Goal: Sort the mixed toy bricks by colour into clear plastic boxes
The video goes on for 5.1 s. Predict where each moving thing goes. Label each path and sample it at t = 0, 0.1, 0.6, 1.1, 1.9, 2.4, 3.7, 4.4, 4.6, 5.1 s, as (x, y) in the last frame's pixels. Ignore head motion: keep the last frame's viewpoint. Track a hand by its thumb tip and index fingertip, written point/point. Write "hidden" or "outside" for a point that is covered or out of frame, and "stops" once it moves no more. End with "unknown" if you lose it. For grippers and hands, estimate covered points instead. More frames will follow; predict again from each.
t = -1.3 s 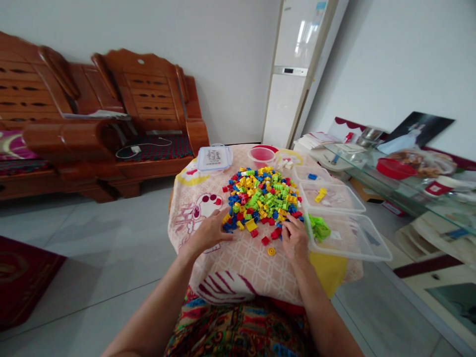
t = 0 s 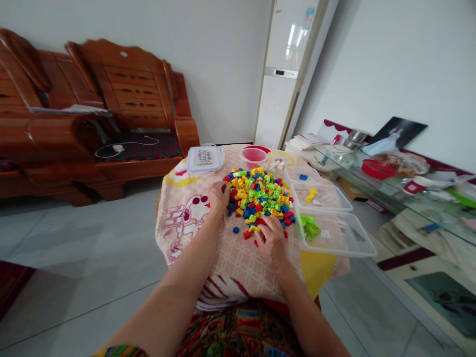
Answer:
yellow toy brick: (253, 229) (255, 229) (305, 199) (310, 203) hidden hidden hidden hidden hidden hidden
right hand: (258, 231)/(255, 229) (262, 230)/(257, 229) (309, 199)/(307, 195) (276, 213)/(270, 207) (309, 200)/(307, 196) (294, 207)/(289, 206) (302, 201)/(298, 197) (281, 210)/(276, 213) (291, 208)/(287, 211) (300, 210)/(297, 210)

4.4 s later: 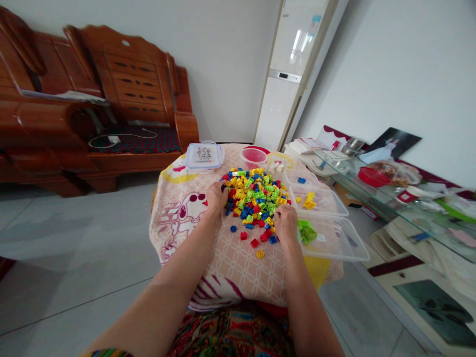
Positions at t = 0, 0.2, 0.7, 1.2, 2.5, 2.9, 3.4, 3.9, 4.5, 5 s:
red toy brick: (254, 243) (254, 243) (254, 243) (254, 243) (254, 243) (254, 243) (254, 243) (254, 243) (249, 234) (248, 234)
right hand: (278, 212)/(274, 215) (289, 211)/(284, 214) (298, 213)/(295, 213) (274, 206)/(272, 208) (279, 215)/(273, 212) (274, 216)/(270, 215) (282, 216)/(277, 214) (288, 228)/(285, 219) (254, 226)/(252, 212) (254, 215)/(250, 215)

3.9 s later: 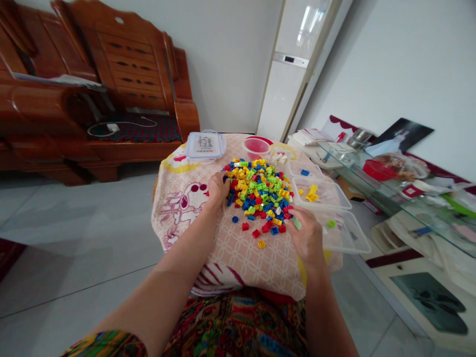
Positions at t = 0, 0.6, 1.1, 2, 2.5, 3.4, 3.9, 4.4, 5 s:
red toy brick: (256, 234) (251, 225) stops
left hand: (227, 180)/(230, 174) (227, 179)/(229, 174) (227, 179)/(229, 173) (227, 180)/(229, 174) (227, 180)/(229, 174) (227, 180)/(229, 174) (227, 180)/(229, 174) (227, 180)/(229, 174) (254, 188)/(256, 186)
right hand: (289, 220)/(287, 211) (255, 218)/(253, 204) (256, 207)/(252, 207) (239, 217)/(238, 217) (244, 210)/(243, 206) (314, 202)/(309, 199) (317, 206)/(311, 204) (315, 204)/(311, 203) (312, 205)/(306, 203)

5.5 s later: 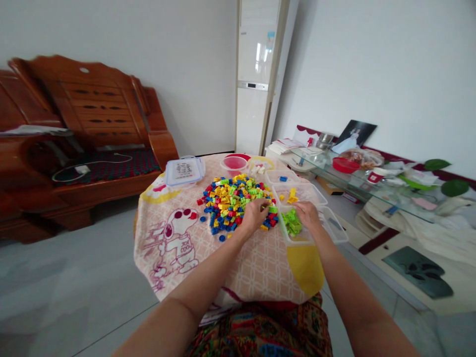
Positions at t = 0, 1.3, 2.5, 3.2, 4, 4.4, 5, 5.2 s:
lime green toy brick: hidden hidden hidden (251, 201) (286, 222) hidden hidden hidden
left hand: (266, 209)/(271, 206) (277, 221)/(285, 211) (275, 209)/(276, 205) (253, 202)/(254, 200) (283, 224)/(287, 220) (263, 207)/(267, 203) (241, 203)/(243, 198) (242, 203)/(243, 198)
right hand: (295, 207)/(289, 207) (296, 217)/(290, 204) stops

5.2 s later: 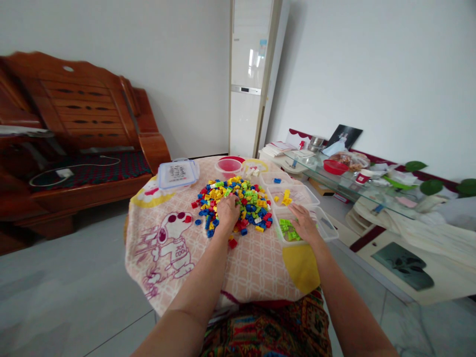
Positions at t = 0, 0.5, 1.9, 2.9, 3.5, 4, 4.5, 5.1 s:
left hand: (237, 205)/(239, 201) (239, 205)/(240, 200) (240, 209)/(241, 209) (280, 222)/(288, 218) (241, 209)/(241, 208) (240, 208)/(243, 205) (257, 208)/(260, 204) (266, 215)/(272, 211)

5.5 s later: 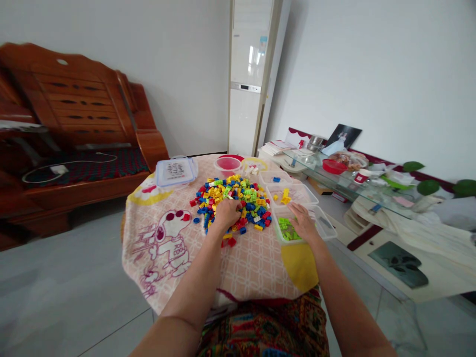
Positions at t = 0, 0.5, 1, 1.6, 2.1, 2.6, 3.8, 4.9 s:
lime green toy brick: (239, 207) (238, 203) (281, 223) hidden hidden hidden hidden hidden
left hand: (237, 212)/(242, 210) (242, 205)/(244, 204) (277, 223)/(285, 220) (241, 202)/(243, 197) (226, 202)/(228, 198) (228, 204)/(228, 201) (249, 205)/(253, 203) (240, 204)/(240, 206)

